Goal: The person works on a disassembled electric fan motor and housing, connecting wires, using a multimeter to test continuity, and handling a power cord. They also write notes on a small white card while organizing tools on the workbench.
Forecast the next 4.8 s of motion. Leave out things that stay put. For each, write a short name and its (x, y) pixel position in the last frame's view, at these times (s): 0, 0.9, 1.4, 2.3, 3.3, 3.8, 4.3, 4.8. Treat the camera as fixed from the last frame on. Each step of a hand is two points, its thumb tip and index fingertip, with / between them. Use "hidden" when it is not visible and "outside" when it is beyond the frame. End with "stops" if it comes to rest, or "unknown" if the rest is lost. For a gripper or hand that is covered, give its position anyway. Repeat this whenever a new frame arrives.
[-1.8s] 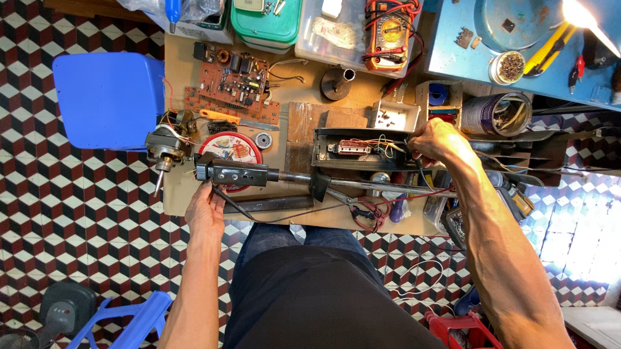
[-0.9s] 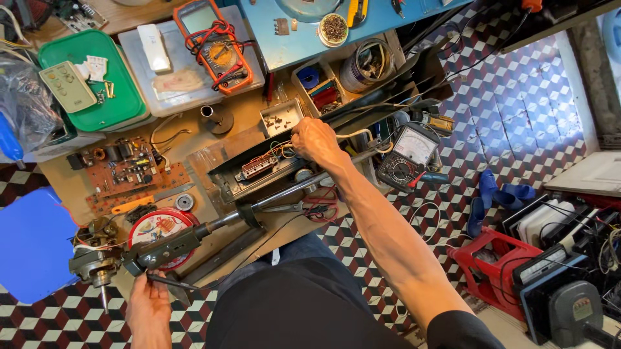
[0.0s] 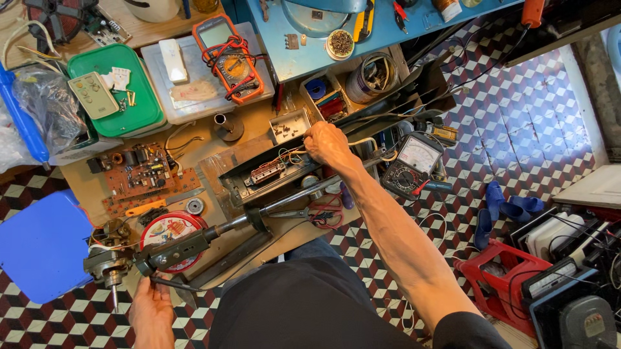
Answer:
black multimeter probe: (175, 284) (176, 285) (175, 286) (199, 275) (278, 241) (380, 170) (466, 195) (591, 127)
red multimeter probe: hidden hidden hidden (337, 155) (312, 251) (394, 185) (458, 207) (534, 171)
left hand: (144, 275)/(149, 273) (142, 279)/(146, 275) (143, 281)/(146, 276) (170, 269)/(173, 265) (244, 234)/(246, 228) (323, 203)/(333, 202) (431, 222)/(435, 223) (460, 146)/(457, 136)
right hand: (312, 139)/(307, 143) (311, 140)/(307, 139) (311, 140)/(307, 138) (322, 135)/(316, 121) (288, 239)/(278, 235) (383, 185)/(376, 185) (474, 171)/(472, 174) (598, 123)/(584, 117)

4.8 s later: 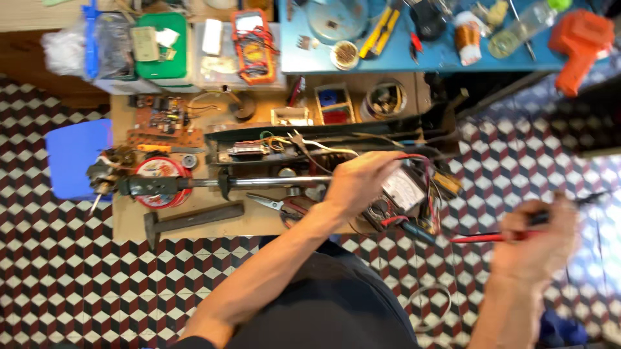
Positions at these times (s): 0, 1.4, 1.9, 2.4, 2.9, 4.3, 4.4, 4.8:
left hand: (391, 171)/(393, 161) (165, 62)/(168, 58) outside outside outside outside outside outside
right hand: (564, 207)/(555, 198) (204, 105)/(221, 76) (194, 51)/(219, 36) outside outside outside outside outside

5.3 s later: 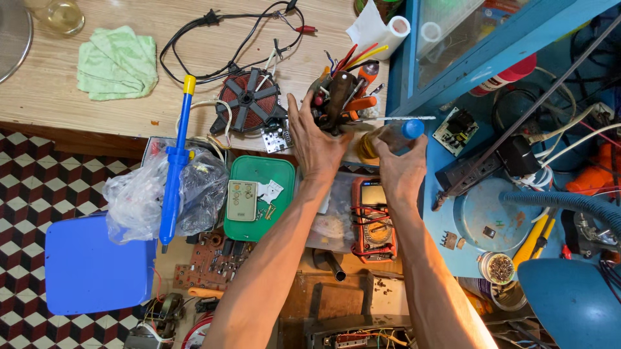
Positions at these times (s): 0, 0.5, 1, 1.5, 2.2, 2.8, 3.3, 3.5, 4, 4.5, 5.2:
white cup of tools: (338, 109) (328, 105) (316, 98) (313, 104) (314, 109) (316, 112) (320, 109) (328, 101) stops
oil bottle with blue cap: (390, 140) (386, 150) (374, 117) (356, 61) (356, 61) (358, 72) (388, 95) (378, 88) (384, 83) stops
long white-speckled metal blade: (400, 118) (400, 118) (400, 118) (400, 118) (400, 118) (400, 118) (400, 118) (303, 147) (292, 123) (298, 94) (336, 64)
left hand: (357, 130)/(307, 90) (317, 110)/(291, 58) (331, 126)/(269, 78) (301, 105)/(275, 77) (285, 98)/(283, 82) (288, 100)/(286, 84) (287, 106)/(264, 83) (285, 135)/(269, 124) (304, 131)/(297, 121) (304, 81)/(296, 79) (337, 63)/(313, 71)
right hand: (378, 141)/(407, 131) (374, 154)/(400, 143) (362, 125)/(383, 114) (346, 132)/(353, 121) (366, 98)/(373, 95) (363, 106)/(358, 105) (356, 112)/(378, 93) (352, 105)/(376, 92) (357, 179)/(380, 155) (363, 242)/(384, 214) (384, 250)/(409, 216)

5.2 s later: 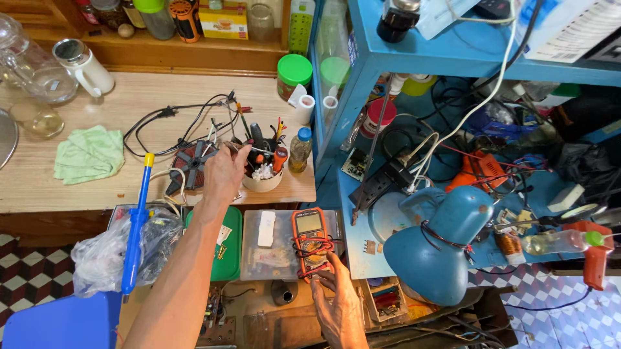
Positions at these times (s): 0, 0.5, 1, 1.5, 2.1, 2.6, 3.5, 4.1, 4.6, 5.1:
left hand: (248, 149)/(235, 157) (256, 154)/(242, 138) (294, 324)/(309, 323) outside outside outside outside outside outside (237, 285)/(236, 279)
right hand: (316, 284)/(331, 250) (313, 295)/(323, 260) outside outside outside outside outside outside outside outside

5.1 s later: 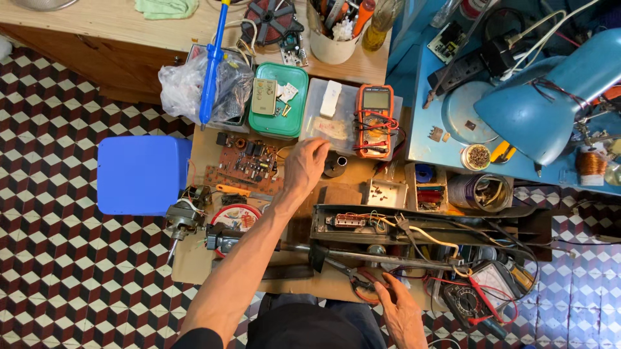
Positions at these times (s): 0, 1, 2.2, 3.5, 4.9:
white cup of tools: (334, 37) (328, 29) (334, 29) hidden (373, 35)
black analog multimeter: (479, 293) (479, 293) (479, 293) (479, 293) (502, 283)
left hand: (327, 146)/(325, 143) (351, 26)/(310, 23) (362, 16)/(329, 19) (453, 287)/(450, 275) (478, 302)/(466, 299)
right hand: (378, 287)/(384, 276) (389, 211)/(389, 202) (376, 202)/(378, 195) (512, 311)/(508, 310) (526, 307)/(518, 297)

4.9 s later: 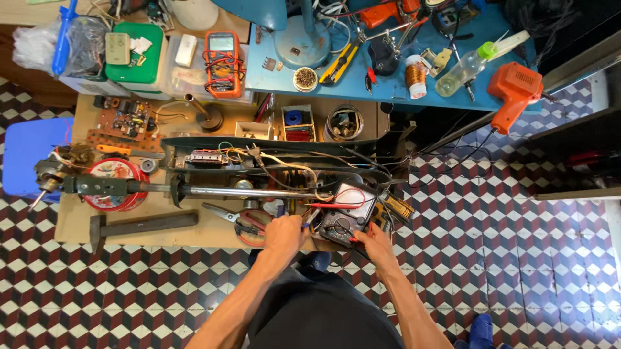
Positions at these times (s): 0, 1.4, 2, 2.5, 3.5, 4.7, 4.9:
blue and white pen: (309, 221) (309, 227) (254, 191) (256, 175) (273, 140) (249, 117) (255, 144)
small white card block: (185, 50) (185, 50) (185, 50) (185, 50) (213, 52) (243, 62) (243, 62)
black analog multimeter: (346, 214) (361, 207) stops
left hand: (308, 228)/(299, 227) (271, 211)/(288, 205) (223, 158)/(239, 163) (174, 84)/(183, 85) (183, 44)/(201, 51) (213, 100)/(235, 101) (227, 123)/(249, 127)
right hand: (357, 229)/(357, 224) (289, 229)/(291, 217) (239, 177)/(243, 167) (249, 169)/(256, 156) (259, 132)/(268, 125) (240, 107)/(238, 107) (241, 131)/(245, 129)

